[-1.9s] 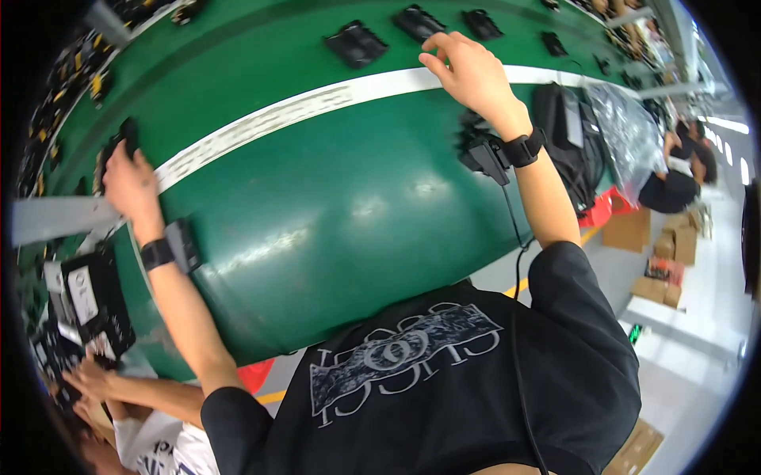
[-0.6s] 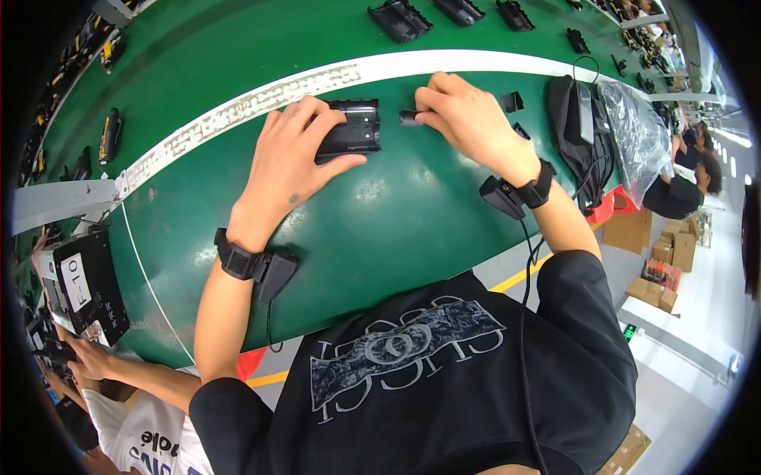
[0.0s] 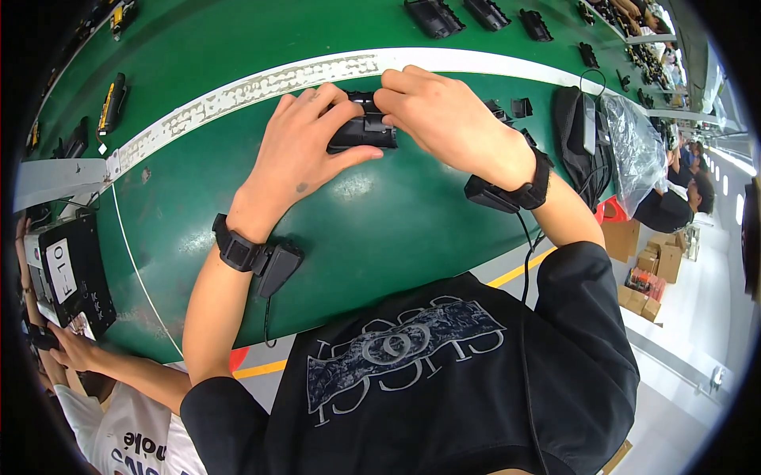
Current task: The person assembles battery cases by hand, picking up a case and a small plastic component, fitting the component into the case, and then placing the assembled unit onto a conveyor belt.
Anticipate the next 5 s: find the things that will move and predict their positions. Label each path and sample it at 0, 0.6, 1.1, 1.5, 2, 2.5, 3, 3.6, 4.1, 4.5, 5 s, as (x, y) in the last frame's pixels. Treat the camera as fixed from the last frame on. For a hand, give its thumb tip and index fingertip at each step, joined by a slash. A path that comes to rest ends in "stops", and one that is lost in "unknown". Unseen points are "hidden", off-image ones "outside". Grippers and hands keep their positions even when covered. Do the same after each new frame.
black battery case: (360, 122) (362, 127) (355, 106) (466, 18) stops
black and yellow device: (112, 103) (112, 103) (112, 103) (175, 61) (366, 70) (328, 57) hidden hidden hidden hidden hidden
small black plastic component: hidden hidden hidden hidden hidden hidden (419, 129) (415, 145) (414, 145) (415, 146) (411, 133)
left hand: (372, 157)/(357, 115) (374, 157)/(361, 112) (154, 84)/(118, 78) (157, 79)/(142, 70) (287, 103)/(295, 85) (303, 107)/(306, 83) (160, 28)/(133, 21) unknown
right hand: (392, 121)/(393, 108) (392, 131)/(386, 121) (386, 109)/(386, 106) (479, 63)/(488, 56) (475, 116)/(477, 94) (450, 126)/(468, 110) (406, 134)/(440, 133) (404, 163)/(431, 148) (405, 163)/(431, 150) (406, 163)/(431, 151) (405, 141)/(424, 140)

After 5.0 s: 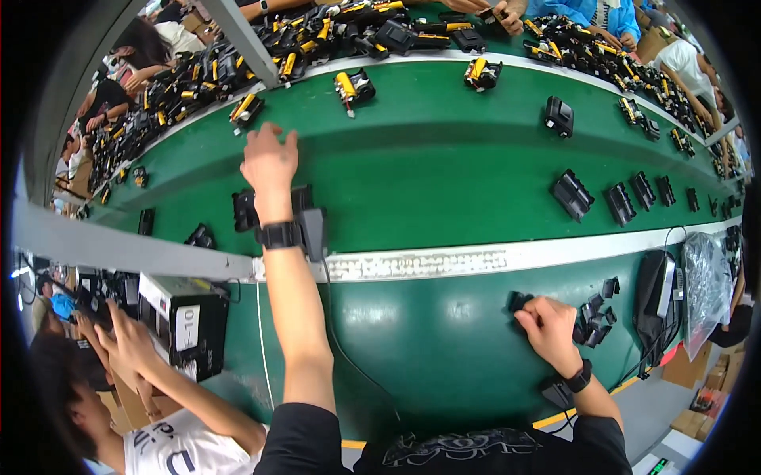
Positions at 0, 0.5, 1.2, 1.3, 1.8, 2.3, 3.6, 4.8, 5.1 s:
black battery case: (300, 199) (302, 197) (401, 243) (424, 252) (481, 302) (498, 342) (515, 282) (575, 268) (575, 268)
black battery case: (245, 210) (245, 210) (245, 210) (245, 210) (245, 210) (245, 210) (307, 198) (481, 274) (499, 310)
small black plastic component: (520, 306) (511, 334) (521, 346) (519, 346) (516, 352) (505, 329) hidden hidden hidden
left hand: (291, 134)/(275, 131) (316, 199)/(298, 184) (381, 228)/(403, 228) (409, 242)/(425, 245) (475, 319)/(448, 312) (469, 325)/(468, 318) (346, 217)/(335, 204) (455, 273)/(453, 261) (463, 293)/(467, 285)
right hand: (513, 312)/(528, 314) (501, 329)/(522, 324) (517, 355)/(526, 340) (517, 357)/(526, 342) (516, 358)/(523, 348) (506, 345)/(517, 338) (533, 271)/(539, 264) (540, 324)/(541, 310) (539, 355)/(542, 339)

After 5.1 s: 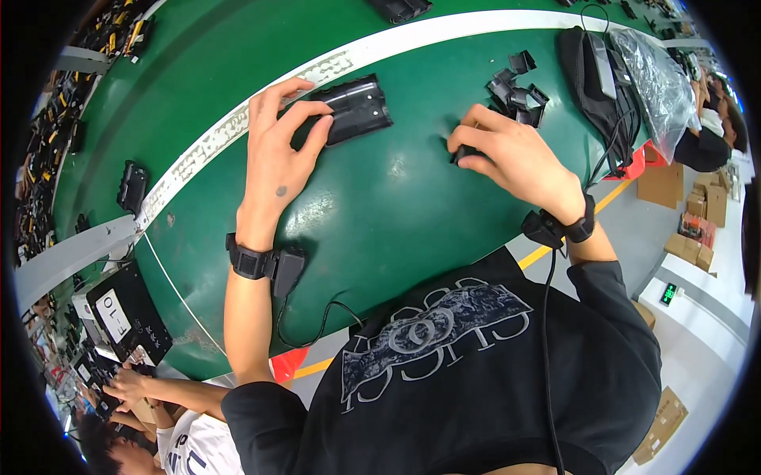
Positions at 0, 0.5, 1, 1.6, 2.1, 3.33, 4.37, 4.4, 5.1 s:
black battery case: (351, 109) (364, 117) (361, 119) (366, 118) outside stops
black battery case: (132, 186) (132, 186) (132, 186) (132, 186) (169, 144) (313, 112) (319, 120) (321, 119) (319, 88)
small black plastic component: (464, 153) (418, 131) (359, 108) hidden hidden hidden hidden hidden hidden
right hand: (463, 164)/(456, 141) (438, 127)/(444, 116) (390, 121)/(392, 108) (385, 112)/(373, 103) (400, 31)/(397, 13) (411, 118)/(404, 107) (345, 101)/(338, 99) (342, 102)/(338, 101) (348, 87)/(340, 76)

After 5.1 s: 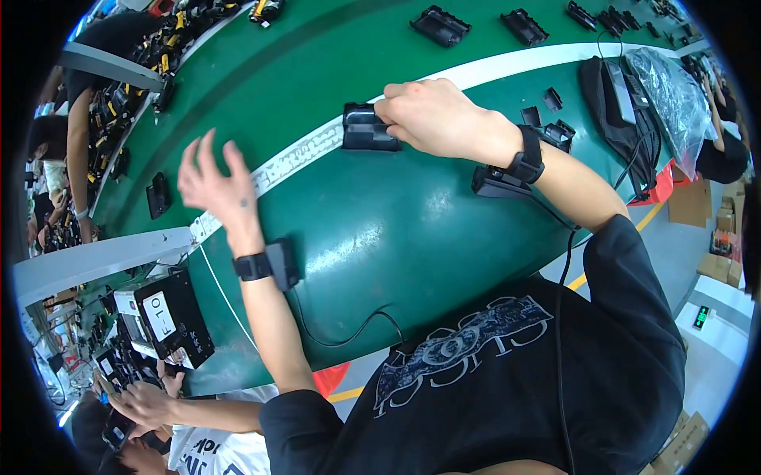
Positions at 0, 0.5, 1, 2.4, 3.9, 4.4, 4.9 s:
black battery case: (371, 127) (486, 33) stops
black battery case: (157, 195) (157, 189) (175, 169) (406, 164) (381, 170) (380, 172) (364, 161)
small black plastic component: hidden hidden (522, 115) (461, 144) (385, 154) hidden hidden
left hand: (229, 145)/(211, 132) (180, 185)/(165, 176) (185, 182)/(178, 175) (373, 185)/(401, 165) (400, 196)/(376, 137) (403, 193)/(375, 135) (375, 176)/(351, 123)
right hand: (398, 127)/(391, 117) (526, 94)/(528, 80) (533, 113)/(528, 100) (463, 141)/(449, 130) (409, 161)/(392, 151) (409, 161)/(398, 155) (394, 148)/(378, 142)

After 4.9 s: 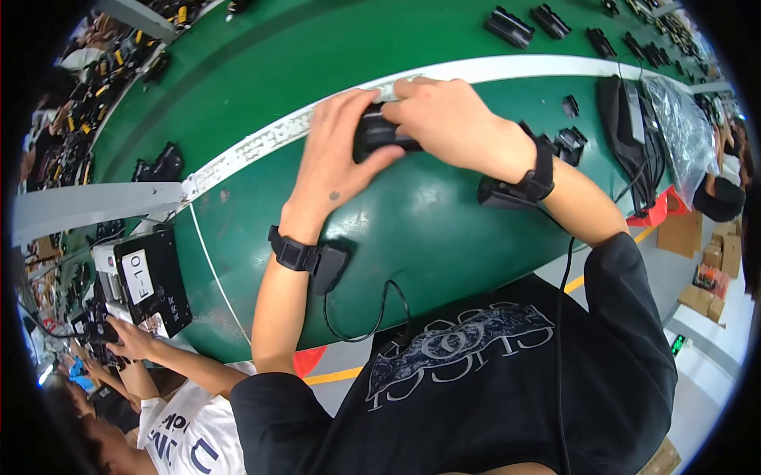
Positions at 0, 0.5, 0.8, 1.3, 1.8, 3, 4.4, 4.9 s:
black battery case: (384, 131) (423, 17) stops
black battery case: (167, 163) (193, 136) (207, 123) (432, 135) (412, 159) (390, 127) (385, 109) (398, 24)
black battery case: hidden hidden (163, 156) (163, 156) (163, 156) hidden (224, 102) (282, 78)
small black plastic component: hidden (526, 130) (521, 129) (485, 135) (407, 145) hidden hidden hidden
left hand: (387, 151)/(373, 93) (185, 164)/(176, 134) (205, 129)/(196, 104) (419, 177)/(415, 132) (419, 191)/(400, 127) (197, 118)/(175, 105) (233, 103)/(226, 93) (274, 104)/(271, 95)
right hand: (411, 126)/(395, 117) (521, 90)/(524, 80) (523, 132)/(535, 130) (485, 144)/(490, 129) (422, 151)/(420, 143) (409, 128)/(410, 119) (408, 106)/(409, 98) (539, 65)/(545, 56)

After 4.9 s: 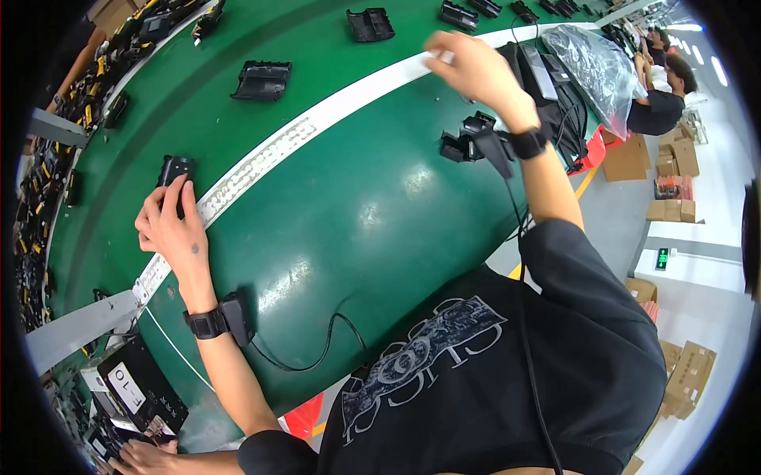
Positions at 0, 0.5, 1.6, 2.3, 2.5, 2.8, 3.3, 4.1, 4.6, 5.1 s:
black battery case: (176, 176) (315, 187) (309, 194) (309, 193) (314, 192) (311, 199) (304, 198) (331, 68) stops
black battery case: hidden hidden (117, 286) (117, 286) (117, 286) (117, 286) (117, 286) (134, 207) (266, 179) (295, 196)
small black plastic component: (452, 94) (439, 95) (317, 168) (317, 166) (312, 163) (316, 163) (311, 161) hidden hidden hidden
small black plastic component: hidden hidden (467, 89) (467, 89) (467, 89) (467, 89) (467, 89) (468, 87) (411, 107) (307, 166)
left hand: (187, 189)/(181, 180) (326, 208)/(308, 168) (337, 206)/(323, 178) (339, 209)/(324, 180) (333, 205)/(320, 176) (331, 201)/(313, 172) (333, 203)/(316, 172) (139, 210)/(125, 195) (259, 196)/(236, 161) (307, 207)/(287, 169)
right hand: (425, 63)/(430, 50) (446, 93)/(454, 89) (346, 173)/(337, 166) (346, 176)/(343, 167) (341, 173)/(335, 166) (337, 173)/(341, 162) (338, 172)/(334, 164) (476, 89)/(481, 83) (414, 120)/(423, 108) (323, 168)/(322, 156)

